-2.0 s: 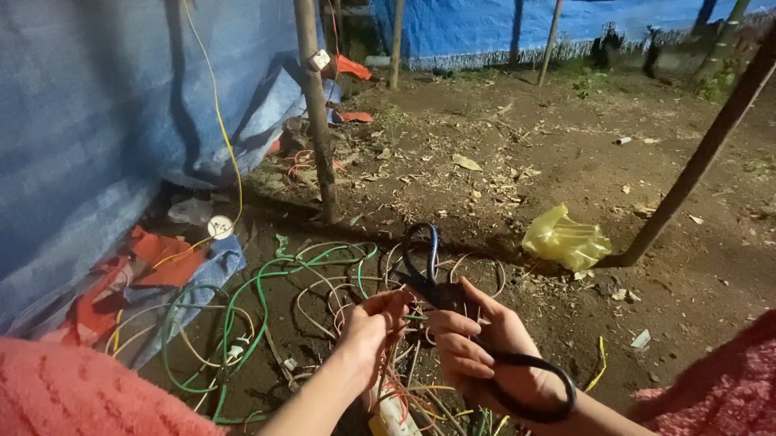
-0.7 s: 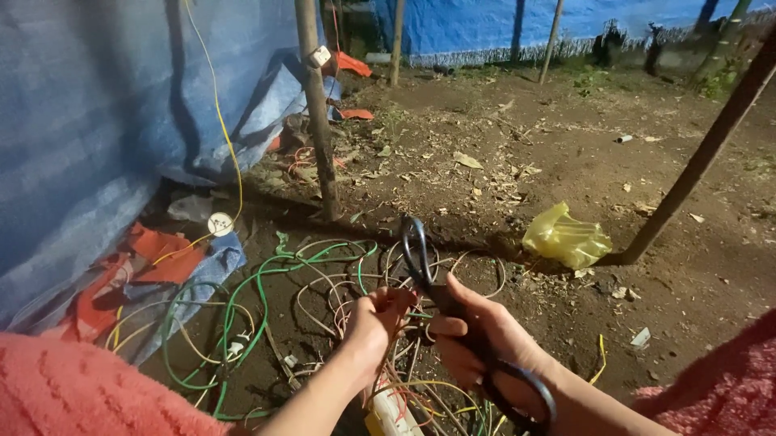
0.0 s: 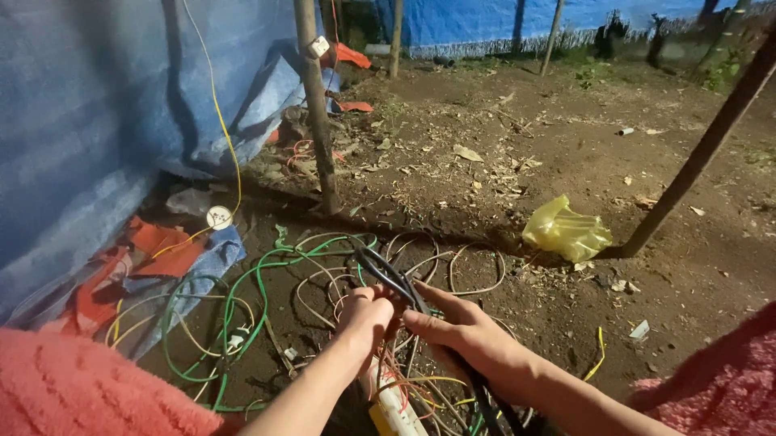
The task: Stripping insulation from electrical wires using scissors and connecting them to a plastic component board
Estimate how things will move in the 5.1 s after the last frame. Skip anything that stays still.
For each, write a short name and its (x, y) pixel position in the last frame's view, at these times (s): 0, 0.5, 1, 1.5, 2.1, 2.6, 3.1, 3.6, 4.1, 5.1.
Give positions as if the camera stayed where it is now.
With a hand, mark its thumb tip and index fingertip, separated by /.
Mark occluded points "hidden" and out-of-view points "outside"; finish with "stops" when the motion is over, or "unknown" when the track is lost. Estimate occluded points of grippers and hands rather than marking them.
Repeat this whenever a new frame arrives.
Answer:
white plastic component board: (393, 402) (394, 404) (389, 399) (385, 402) (382, 402) (383, 404) (390, 410) (389, 413) (392, 415) (394, 420)
thin yellow wire: (388, 334) (389, 337) (388, 335) (394, 331) (397, 331) (402, 337) (409, 339) (405, 338) (407, 330) (409, 344)
left hand: (382, 310)/(398, 306) (387, 315)/(402, 318) (383, 325)/(397, 320) (403, 310)/(401, 323) (417, 286)/(419, 318) (406, 283)/(410, 331) (402, 289)/(416, 329) (410, 291)/(418, 328) (405, 273)/(426, 306) (399, 293)/(421, 325)
right hand: (412, 315)/(406, 289) (408, 325)/(408, 293) (417, 320)/(405, 292) (435, 309)/(411, 299) (429, 311)/(412, 299) (422, 317)/(407, 307) (416, 326)/(411, 307) (430, 313)/(415, 303) (429, 302)/(409, 286) (418, 325)/(411, 323)

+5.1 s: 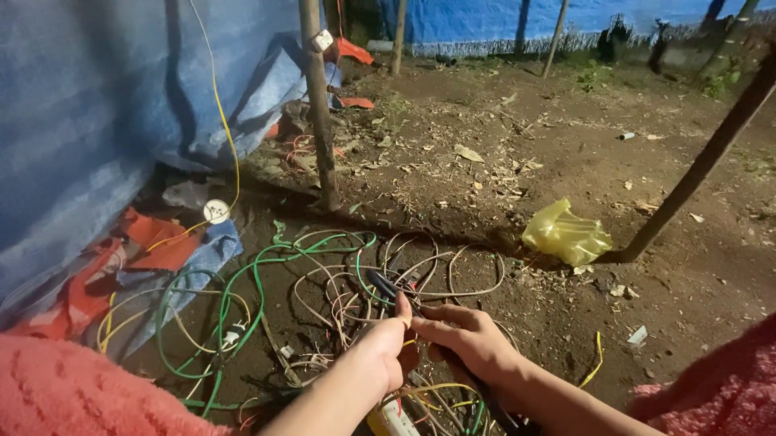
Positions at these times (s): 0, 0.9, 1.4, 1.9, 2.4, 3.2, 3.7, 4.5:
black scissors: (415, 315) (444, 315) (463, 316) (456, 317) (445, 317) (475, 319) (466, 320) (468, 321)
white plastic component board: (393, 419) (378, 415) (390, 424) hidden hidden (378, 401) stops
thin yellow wire: (410, 343) (405, 331) (439, 344) (442, 349) (438, 349) (442, 330) (435, 328) (440, 322)
left hand: (401, 292)/(422, 324) (400, 319)/(394, 342) (422, 359)/(426, 370) (420, 364)/(433, 364) (408, 371)/(420, 370) (424, 341)/(432, 335) (429, 338)/(430, 338) (437, 326)/(435, 334)
right hand: (421, 324)/(413, 322) (432, 329)/(432, 336) (448, 334)/(455, 337) (446, 351)/(444, 335) (446, 349)/(440, 318) (461, 310)/(455, 332) (453, 322)/(446, 340) (462, 320)/(449, 339)

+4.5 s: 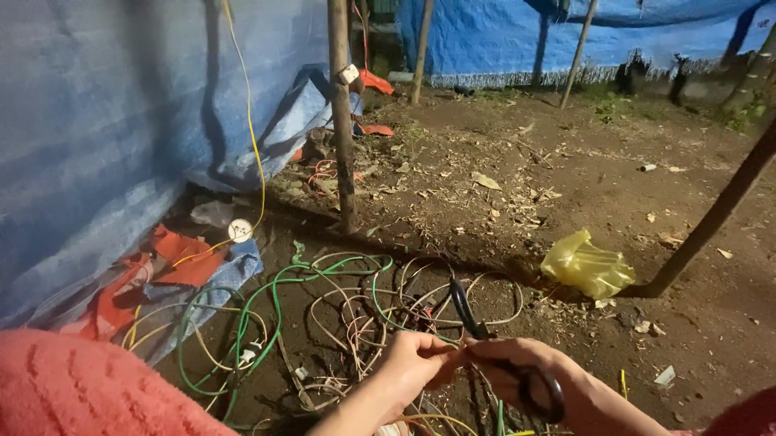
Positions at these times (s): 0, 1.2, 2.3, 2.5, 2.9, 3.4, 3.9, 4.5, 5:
black scissors: (490, 349) (478, 330) (480, 318) (482, 314) (491, 322) (490, 323) (489, 325) (487, 311) (488, 300)
white plastic component board: (393, 430) (390, 425) (395, 428) (395, 428) (401, 430) (401, 430) (402, 432) (427, 426) (431, 386)
thin yellow wire: (461, 349) (435, 343) (426, 333) (424, 331) (425, 322) (422, 316) (421, 315) (438, 313) (416, 265)
left hand: (459, 353)/(456, 361) (424, 329)/(438, 331) (408, 320)/(419, 319) (413, 326)/(419, 318) (429, 324)/(429, 318) (425, 321)/(430, 302) (425, 312)/(423, 297) (435, 305)/(424, 312) (410, 263)/(415, 254)
right hand: (484, 348)/(470, 367) (481, 299)/(459, 338) (484, 294)/(472, 326) (489, 297)/(485, 320) (499, 305)/(497, 322) (496, 307)/(490, 324) (496, 312)/(484, 327) (496, 293)/(499, 319) (503, 283)/(471, 294)

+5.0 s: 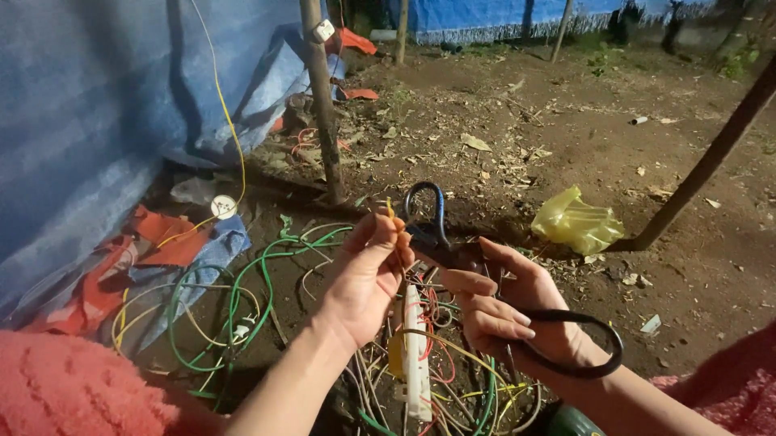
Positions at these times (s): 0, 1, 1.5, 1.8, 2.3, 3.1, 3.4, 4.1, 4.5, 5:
black scissors: (470, 262) (481, 256) (466, 280) (463, 278) (457, 283) (457, 282) (462, 277) (458, 294) (462, 295) (444, 295)
white plastic component board: (413, 351) (398, 374) (395, 377) (394, 375) (395, 375) (393, 374) (394, 371) (396, 374) (399, 375) (403, 375)
thin yellow wire: (395, 230) (411, 289) (407, 290) (408, 291) (407, 294) (405, 295) (407, 292) (413, 297) (420, 295) (413, 310)
left hand: (389, 227)/(394, 218) (403, 284)/(411, 270) (395, 276)/(405, 271) (403, 278)/(408, 277) (393, 280)/(407, 277) (403, 279)/(409, 278) (402, 285)/(407, 275) (413, 278)/(412, 283) (421, 274)/(418, 292) (429, 267)/(410, 299)
right hand: (486, 244)/(453, 256) (488, 228)/(435, 237) (470, 243)/(467, 302) (474, 245)/(465, 291) (468, 252)/(471, 307) (467, 251)/(478, 302) (469, 247)/(481, 298) (459, 264)/(469, 311) (460, 263)/(469, 312) (438, 285)/(421, 271)

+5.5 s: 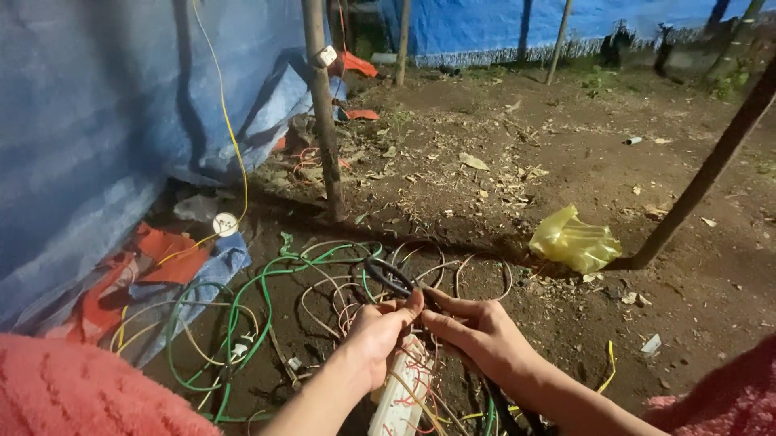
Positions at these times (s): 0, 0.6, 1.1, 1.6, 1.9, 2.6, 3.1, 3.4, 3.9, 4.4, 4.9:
black scissors: (427, 305) (428, 304) (429, 307) (436, 320) (436, 317) (427, 306) stops
left hand: (417, 297)/(419, 318) (418, 298)/(423, 312) (420, 293)/(412, 326) (416, 284)/(399, 318) (418, 290)/(398, 319) (409, 306)/(416, 317) (415, 308)/(419, 314) (420, 293)/(426, 320) (425, 297)/(394, 309) (414, 311)/(425, 323) (420, 285)/(425, 320)
right hand: (426, 322)/(418, 296) (425, 322)/(417, 298) (431, 319)/(417, 299) (436, 306)/(414, 290) (433, 314)/(415, 293) (423, 320)/(416, 297) stops

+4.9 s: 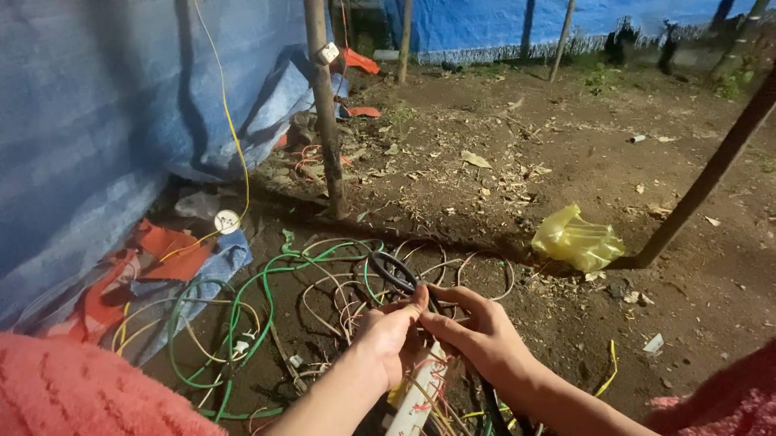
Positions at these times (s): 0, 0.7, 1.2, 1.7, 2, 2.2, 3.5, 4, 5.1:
black scissors: (432, 305) (453, 298) (455, 318) (470, 299) (509, 320) (488, 337) (486, 316) (477, 317) (476, 318)
white plastic component board: (417, 392) (416, 393) (416, 394) (412, 386) (407, 382) (390, 377) (431, 420) (432, 428) (434, 429)
thin yellow wire: (417, 325) (415, 309) (418, 316) (419, 302) (371, 281) (386, 258) (459, 338) stops
left hand: (422, 284)/(427, 319) (413, 292)/(418, 308) (436, 303)/(424, 331) (419, 310)/(427, 307) (357, 268)/(366, 268) (367, 245)/(378, 238) (413, 271)/(422, 271) (450, 297)/(447, 291) (431, 292)/(413, 274)
right hand: (426, 322)/(422, 293) (447, 306)/(446, 281) (453, 288)/(456, 344) (483, 276)/(489, 316) (495, 284)/(496, 308) (462, 311)/(473, 331) (466, 295)/(464, 320) (455, 308)/(457, 329) (453, 310)/(450, 326)

